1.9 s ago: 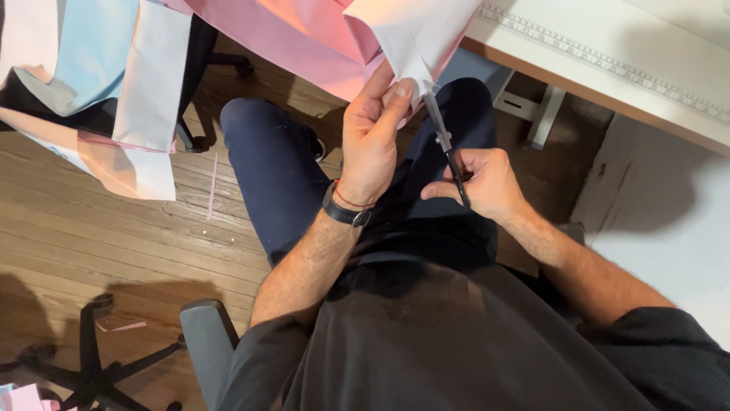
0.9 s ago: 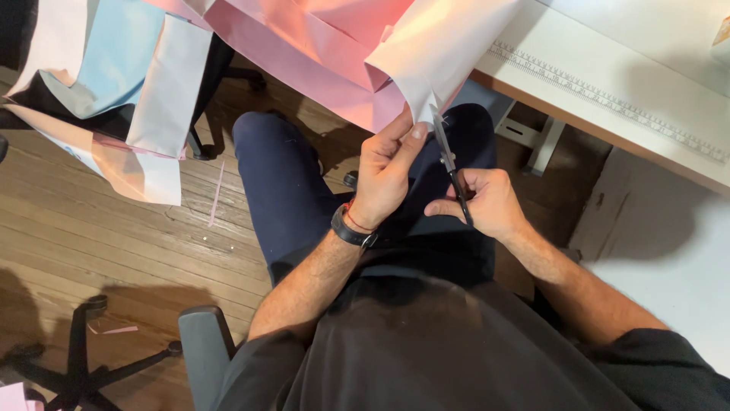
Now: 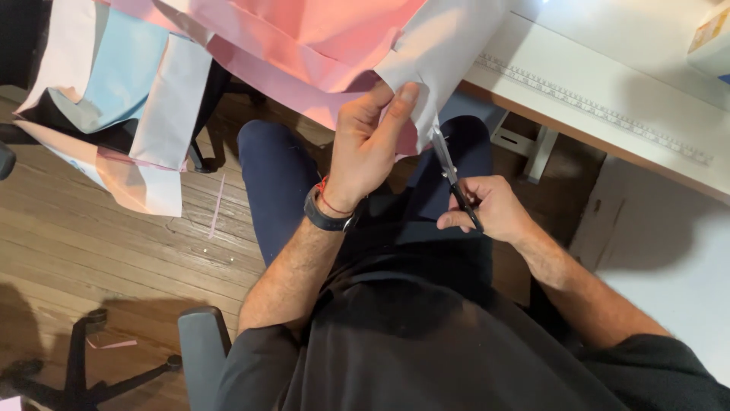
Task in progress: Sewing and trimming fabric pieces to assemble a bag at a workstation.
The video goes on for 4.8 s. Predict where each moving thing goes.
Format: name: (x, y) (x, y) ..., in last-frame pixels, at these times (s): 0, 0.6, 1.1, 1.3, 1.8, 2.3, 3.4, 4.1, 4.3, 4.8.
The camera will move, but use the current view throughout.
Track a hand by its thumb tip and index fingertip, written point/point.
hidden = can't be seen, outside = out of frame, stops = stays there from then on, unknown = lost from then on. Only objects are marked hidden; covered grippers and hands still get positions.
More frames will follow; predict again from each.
pink and white fabric bag: (342, 51) (345, 52) (349, 49) (348, 49) (340, 51) (339, 54) (342, 65) (347, 68) stops
left hand: (406, 93)/(424, 87) (418, 113)/(430, 66) (415, 118)/(426, 69) (418, 115)/(425, 58) (422, 132)/(416, 61) (422, 143)/(408, 69) (417, 153)/(413, 93) (403, 126)/(417, 103) (403, 127)/(418, 101) (406, 128)/(420, 107)
right hand: (440, 223)/(458, 214) (423, 222)/(435, 207) (423, 222)/(439, 212) (422, 222)/(439, 211) (424, 223)/(445, 215) (426, 223)/(449, 213) (438, 225)/(454, 211) stops

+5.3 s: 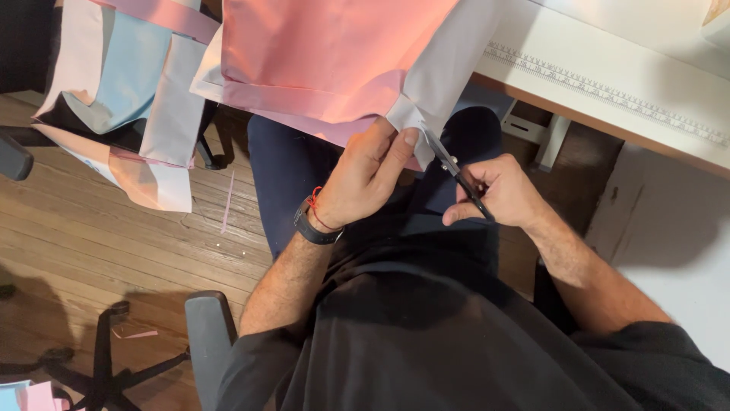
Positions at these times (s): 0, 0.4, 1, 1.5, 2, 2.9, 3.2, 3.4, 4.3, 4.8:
black-handled scissors: (452, 168) (459, 168) (472, 166) (485, 173) (488, 181) (489, 176) (490, 177) (486, 172) stops
left hand: (412, 135)/(420, 129) (424, 146)/(413, 156) (431, 158)/(414, 166) (429, 160)/(429, 137) (438, 166)/(441, 137) (442, 170)/(443, 140) (445, 174)/(447, 142) (449, 179)/(449, 147) (411, 150)/(370, 90) (434, 162)/(383, 96)
right hand: (446, 218)/(469, 203) (451, 217)/(473, 204) (469, 214)/(489, 199) (493, 228)/(511, 213) (493, 233)/(507, 218) (495, 228)/(518, 213) (498, 228)/(527, 213) (499, 228)/(522, 211) (502, 226)/(523, 210) (500, 222)/(518, 210)

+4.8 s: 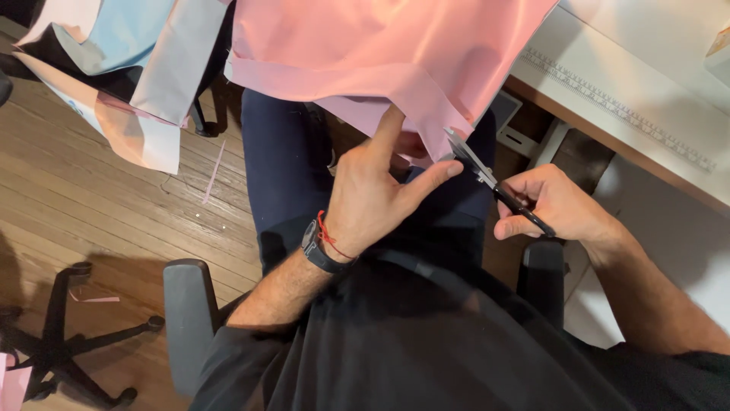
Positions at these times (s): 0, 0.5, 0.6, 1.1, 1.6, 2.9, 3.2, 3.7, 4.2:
black-handled scissors: (492, 183) (493, 177) (494, 180) (493, 176) (498, 174) (506, 167) (515, 168) (526, 156) (529, 146)
pink and white fabric bag: (390, 55) (392, 52) (392, 52) (385, 51) (390, 52) (416, 57) (419, 59) (415, 65) (420, 67)
left hand: (451, 166)/(411, 94) (427, 134)/(416, 99) (430, 139)/(412, 87) (433, 143)/(410, 82) (438, 155)/(410, 94) (466, 173)/(449, 138) (475, 175)/(464, 145) (490, 169)/(494, 149) (501, 166)/(507, 148)
right hand: (497, 233)/(514, 224) (494, 231)/(510, 221) (494, 230)/(512, 220) (492, 229)/(519, 219) (502, 228)/(537, 216) (512, 222)/(558, 211) (518, 223)/(587, 203) (543, 210)/(590, 195) (543, 202)/(586, 181)

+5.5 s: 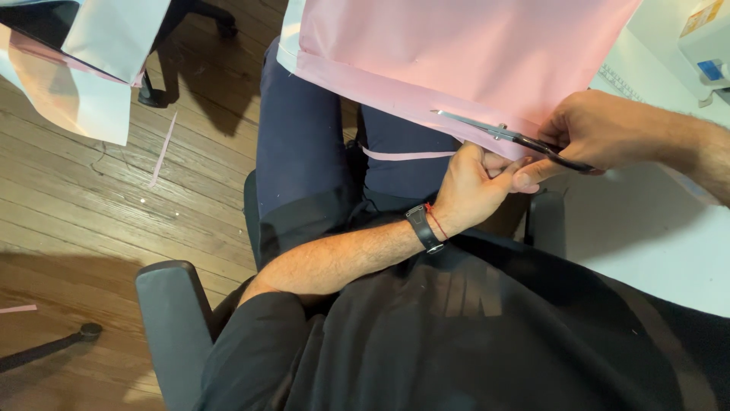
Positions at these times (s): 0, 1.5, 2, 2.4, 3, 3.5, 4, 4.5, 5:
black-handled scissors: (510, 136) (527, 140) (534, 138) (529, 140) (529, 145) (537, 145) (517, 138) (526, 142) (532, 143)
pink and white fabric bag: (454, 59) (481, 54) (480, 59) (477, 61) (476, 63) stops
left hand: (526, 169)/(531, 157) (446, 124)/(444, 104) (456, 129)/(444, 107) (456, 129)/(447, 107) (460, 132)/(447, 106) (464, 136)/(450, 106) (472, 142)/(470, 126) (475, 140)/(469, 121) (477, 141)/(474, 128)
right hand: (519, 182)/(563, 169) (533, 188)/(561, 174) (545, 183)/(563, 172) (538, 187)/(558, 170) (541, 200)/(581, 183) (556, 189)/(581, 175) (532, 194)/(572, 175) (540, 199)/(570, 175) (552, 200)/(587, 176)

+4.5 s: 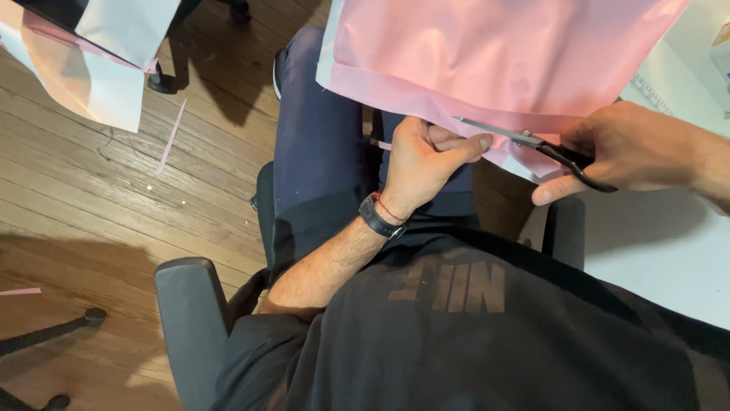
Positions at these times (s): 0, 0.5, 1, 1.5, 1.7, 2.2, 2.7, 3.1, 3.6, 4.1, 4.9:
black-handled scissors: (533, 143) (539, 144) (527, 141) (516, 136) (516, 137) (510, 134) (508, 132) (498, 130) (496, 124) (486, 117) (471, 134)
left hand: (483, 140)/(478, 120) (485, 141)/(482, 128) (485, 144)/(483, 130) (486, 144)/(484, 135) (486, 144)/(485, 133) (485, 141)/(479, 153) (486, 141)/(470, 168) (494, 147)/(468, 177) (497, 147)/(472, 177) (494, 157)/(497, 153) (417, 132)/(415, 106)
right hand: (546, 200)/(576, 176) (557, 202)/(593, 178) (543, 200)/(586, 179) (531, 196)/(571, 174) (523, 194)/(561, 174) (529, 191)/(560, 170) (527, 188)/(558, 165) (512, 185)/(532, 160) (519, 179)/(551, 155) (522, 157)/(565, 130) (483, 188)/(499, 165)

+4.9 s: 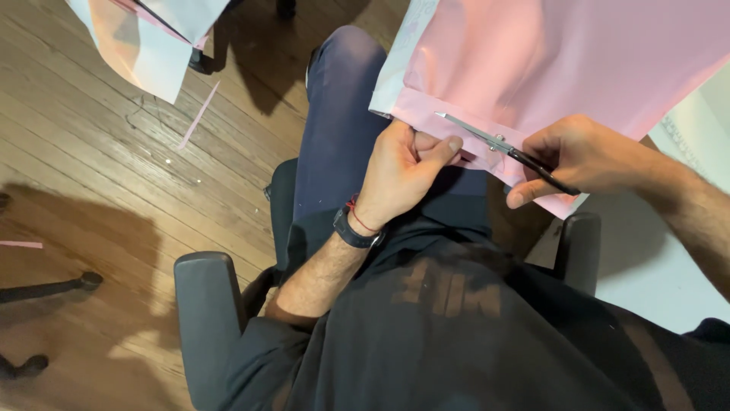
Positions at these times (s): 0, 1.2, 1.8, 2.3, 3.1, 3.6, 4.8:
black-handled scissors: (505, 148) (500, 137) (501, 147) (495, 145) (488, 152) (487, 165) hidden
pink and white fabric bag: (545, 78) (560, 73) (556, 75) (559, 75) (557, 71) (557, 65) (521, 69)
left hand: (455, 138)/(456, 113) (469, 146)/(468, 135) (472, 155)/(476, 153) (472, 156)/(471, 158) (467, 153)/(460, 160) (462, 153)/(459, 155) (379, 68)/(389, 68)
right hand: (511, 202)/(528, 183) (516, 191)/(542, 165) (516, 198)/(529, 174) (505, 196)/(523, 171) (502, 202)/(536, 182) (503, 213)/(525, 202) unknown

